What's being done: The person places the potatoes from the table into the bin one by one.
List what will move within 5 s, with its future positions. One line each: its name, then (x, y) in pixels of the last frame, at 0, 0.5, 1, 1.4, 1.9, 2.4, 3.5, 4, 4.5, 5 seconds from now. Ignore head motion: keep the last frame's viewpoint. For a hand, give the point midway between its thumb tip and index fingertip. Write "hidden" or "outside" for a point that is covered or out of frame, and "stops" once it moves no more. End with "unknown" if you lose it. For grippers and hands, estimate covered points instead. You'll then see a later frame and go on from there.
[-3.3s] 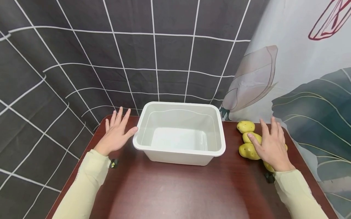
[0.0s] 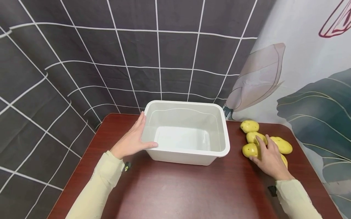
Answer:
yellow oval potato: (252, 151) (252, 151) (252, 151) (251, 151) (250, 151) (251, 151) (250, 149) (249, 147) (249, 145) (249, 143)

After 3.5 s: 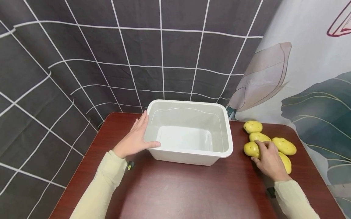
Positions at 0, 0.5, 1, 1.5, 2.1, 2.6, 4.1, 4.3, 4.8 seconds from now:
yellow oval potato: (253, 150) (253, 148) (252, 146) (252, 144) (252, 143) (252, 141) (250, 136) (250, 135) (248, 133)
right hand: (258, 150) (258, 149) (257, 147) (257, 146) (258, 144) (258, 143) (256, 138) (255, 138) (254, 135)

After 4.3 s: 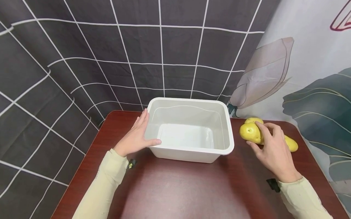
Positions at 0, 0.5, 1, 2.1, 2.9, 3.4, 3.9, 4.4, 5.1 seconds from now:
yellow oval potato: (251, 133) (249, 131) (248, 129) (237, 126) (225, 128) (218, 128) (212, 130) (206, 130) (205, 131)
right hand: (257, 135) (255, 133) (254, 131) (242, 127) (229, 128) (221, 129) (214, 130) (209, 130) (206, 131)

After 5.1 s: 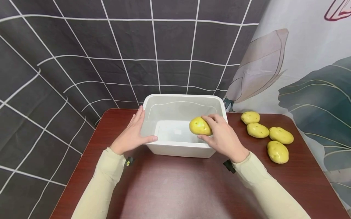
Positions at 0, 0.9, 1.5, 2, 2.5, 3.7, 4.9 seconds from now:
yellow oval potato: (200, 127) (186, 138) stops
right hand: (202, 127) (205, 127) (210, 125) (220, 122) (232, 120) (255, 128) (268, 135)

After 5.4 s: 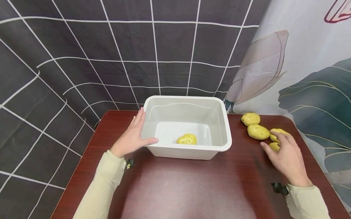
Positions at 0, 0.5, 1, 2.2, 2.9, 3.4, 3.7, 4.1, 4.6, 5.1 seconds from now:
right hand: (271, 140) (275, 142) (283, 146) (284, 150) stops

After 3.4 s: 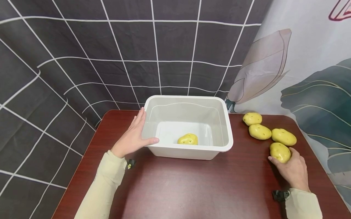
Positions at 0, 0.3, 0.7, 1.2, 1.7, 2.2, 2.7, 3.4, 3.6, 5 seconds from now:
large round yellow potato: (280, 153) (281, 153) (280, 153) (281, 153) (282, 152) (281, 152) (281, 150) (280, 146) (279, 145) (276, 142)
right hand: (286, 153) (286, 152) (286, 152) (287, 152) (288, 152) (287, 152) (287, 149) (286, 146) (285, 145) (280, 140)

